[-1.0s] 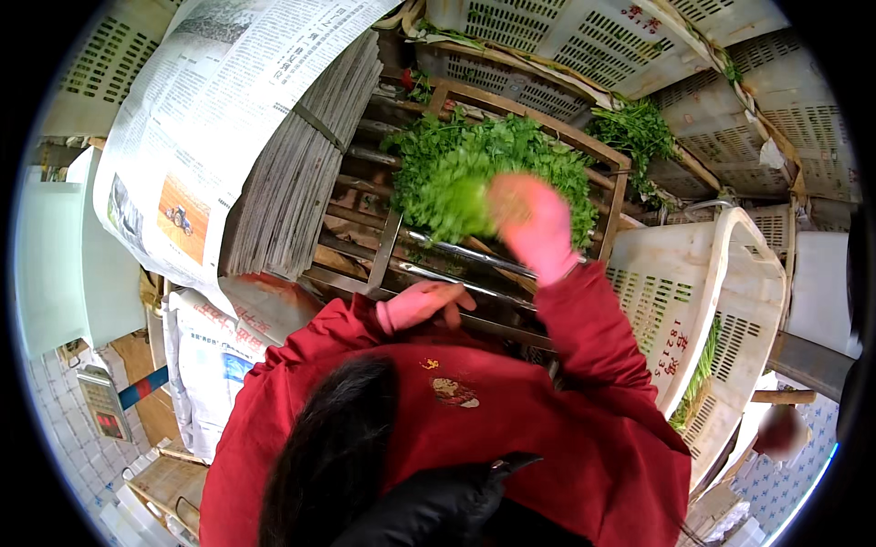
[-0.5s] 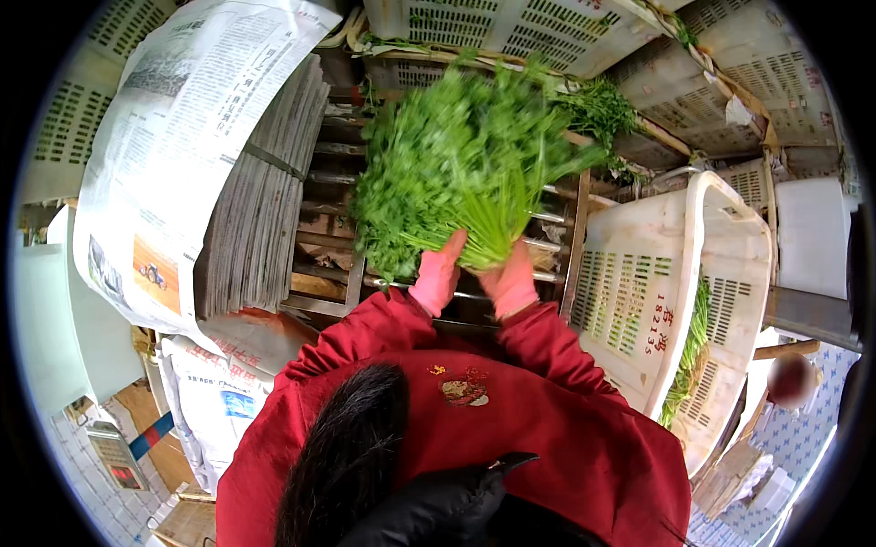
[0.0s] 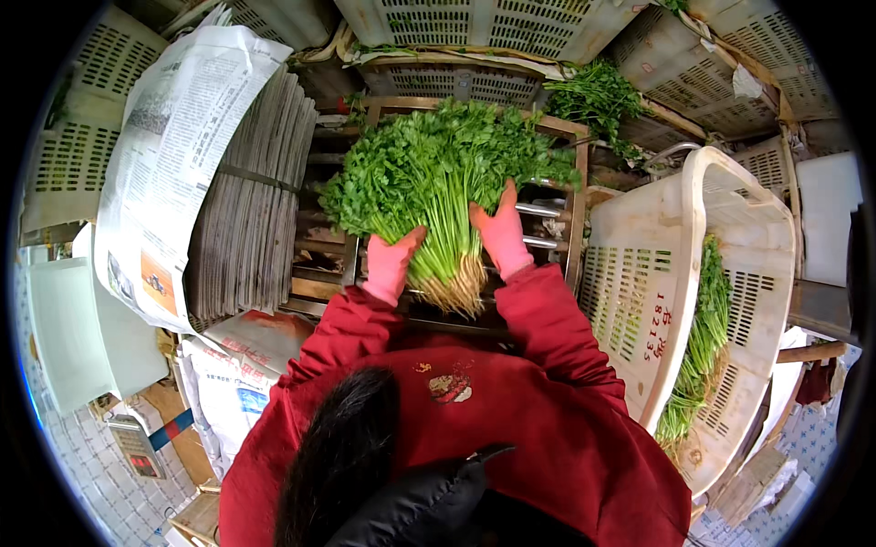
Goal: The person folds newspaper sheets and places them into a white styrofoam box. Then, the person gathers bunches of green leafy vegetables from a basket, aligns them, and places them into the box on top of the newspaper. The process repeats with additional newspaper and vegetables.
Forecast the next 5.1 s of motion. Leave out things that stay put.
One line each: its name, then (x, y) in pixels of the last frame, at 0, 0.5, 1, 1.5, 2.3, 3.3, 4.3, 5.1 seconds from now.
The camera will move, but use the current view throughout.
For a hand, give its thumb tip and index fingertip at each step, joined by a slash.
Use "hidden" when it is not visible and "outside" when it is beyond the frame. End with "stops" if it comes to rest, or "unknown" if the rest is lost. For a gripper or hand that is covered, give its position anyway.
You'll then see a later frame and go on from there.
bunch of green leafy vegetables: (445, 198) (442, 204) (423, 204) (285, 240) (263, 449) hidden hidden hidden
bunch of green leafy vegetables: hidden hidden hidden hidden hidden (709, 328) (698, 324) (693, 271)
left hand: (414, 232)/(409, 220) (381, 271)/(337, 252) (402, 220)/(337, 205) (372, 398)/(226, 376) (281, 453)/(269, 466) (627, 376)/(679, 355) (694, 357)/(730, 320) (737, 282)/(744, 275)
right hand: (472, 205)/(512, 178) (557, 150)/(561, 154) (461, 186)/(504, 169) (400, 259)/(418, 201) (280, 449)/(259, 423) (703, 409)/(739, 383) (685, 384)/(706, 375) (691, 363)/(698, 354)

